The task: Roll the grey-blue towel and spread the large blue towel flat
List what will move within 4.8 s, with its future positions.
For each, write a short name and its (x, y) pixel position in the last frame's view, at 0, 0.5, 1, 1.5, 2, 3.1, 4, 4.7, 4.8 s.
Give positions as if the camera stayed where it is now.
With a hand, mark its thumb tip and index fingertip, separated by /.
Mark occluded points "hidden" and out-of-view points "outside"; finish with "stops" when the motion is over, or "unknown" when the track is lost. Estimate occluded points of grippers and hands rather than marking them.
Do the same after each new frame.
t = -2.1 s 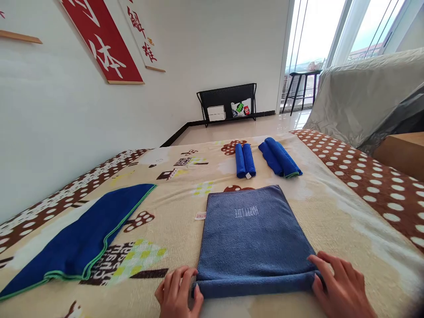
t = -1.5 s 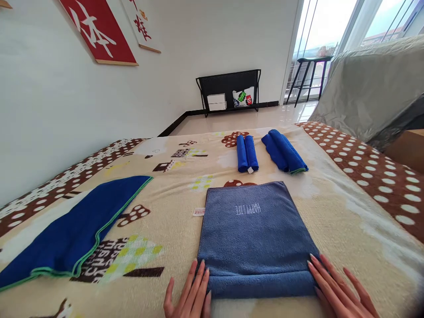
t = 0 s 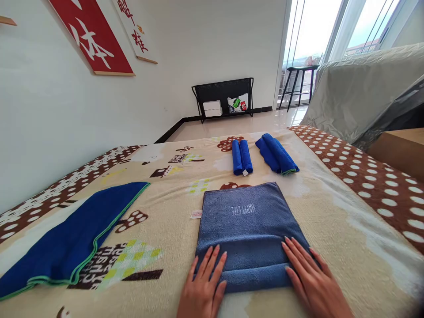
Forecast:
left hand: (224, 278)/(229, 254) (198, 296)/(213, 279) (194, 276)/(208, 273) (227, 274)/(231, 253) (239, 271)/(243, 248) (241, 263)/(244, 241) (202, 274)/(215, 256) (220, 267)/(227, 246) (198, 265)/(204, 246)
right hand: (297, 276)/(292, 245) (318, 287)/(298, 267) (308, 260)/(295, 260) (274, 273)/(266, 249) (268, 267)/(257, 247) (259, 261)/(251, 241) (304, 254)/(288, 248) (273, 267)/(267, 245) (289, 264)/(285, 241)

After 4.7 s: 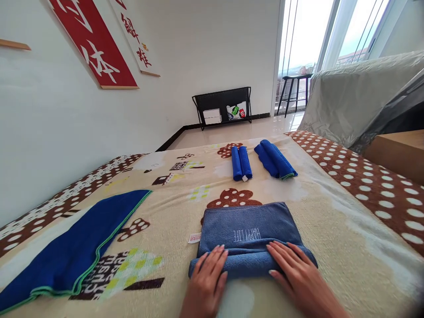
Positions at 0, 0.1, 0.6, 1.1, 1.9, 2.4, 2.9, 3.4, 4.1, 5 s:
left hand: (222, 273)/(228, 252) (200, 272)/(205, 252) (233, 278)/(237, 253) (204, 236)/(208, 228) (210, 212)/(208, 213) (208, 207)/(207, 209) (234, 239)/(238, 216) (193, 236)/(200, 220) (203, 279)/(214, 269) (224, 269)/(232, 246)
right hand: (274, 272)/(267, 249) (290, 269)/(285, 245) (269, 277)/(263, 251) (293, 231)/(287, 221) (280, 204)/(282, 203) (279, 201)/(282, 200) (262, 234)/(255, 217) (295, 230)/(285, 217) (296, 264)/(283, 259) (270, 265)/(260, 247)

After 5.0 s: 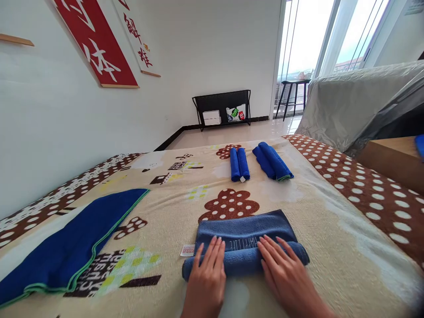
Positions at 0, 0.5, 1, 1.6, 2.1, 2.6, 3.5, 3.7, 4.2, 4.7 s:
grey-blue towel with white lettering: (245, 250) (244, 247) (245, 246) (245, 246) (245, 243) (242, 241) (243, 247) (242, 242) (241, 239) (241, 236)
left hand: (221, 265)/(229, 243) (217, 255)/(217, 237) (214, 249)/(213, 234) (215, 239)/(214, 225) (204, 272)/(217, 250) (219, 247)/(231, 231) (205, 257)/(216, 240) (227, 251)/(235, 231) (223, 254)/(224, 228) (205, 250)/(207, 232)
right hand: (265, 261)/(256, 245) (270, 248)/(267, 234) (276, 242)/(272, 228) (270, 231)/(268, 217) (292, 252)/(278, 240) (263, 242)/(254, 231) (281, 241)/(273, 233) (253, 244)/(246, 228) (269, 250)/(261, 224) (280, 244)/(270, 224)

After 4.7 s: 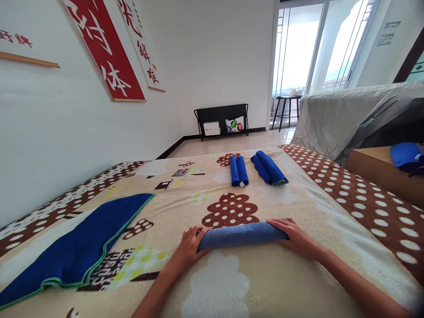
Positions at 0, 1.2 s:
left hand: (209, 246)/(211, 230) (250, 285)/(246, 260)
right hand: (276, 238)/(267, 222) (234, 210)/(233, 199)

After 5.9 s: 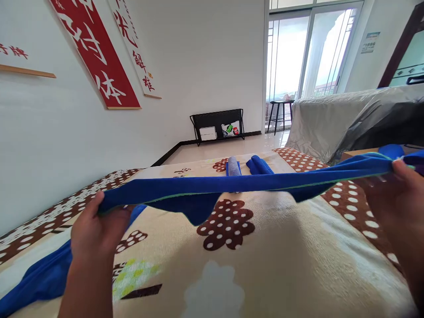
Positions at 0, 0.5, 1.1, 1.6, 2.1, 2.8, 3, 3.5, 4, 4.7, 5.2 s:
large blue towel with green trim: hidden hidden (246, 259) (246, 245) (244, 240) stops

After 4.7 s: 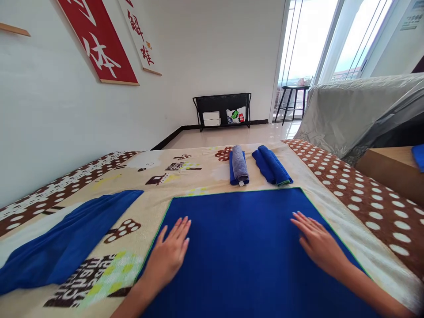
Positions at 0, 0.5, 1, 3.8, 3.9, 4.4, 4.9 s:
left hand: (187, 242)/(194, 225) (171, 272)/(176, 247) (224, 296)/(237, 270) (180, 275)/(176, 248) (205, 267)/(204, 240) (185, 252)/(185, 230) (238, 235)/(237, 216)

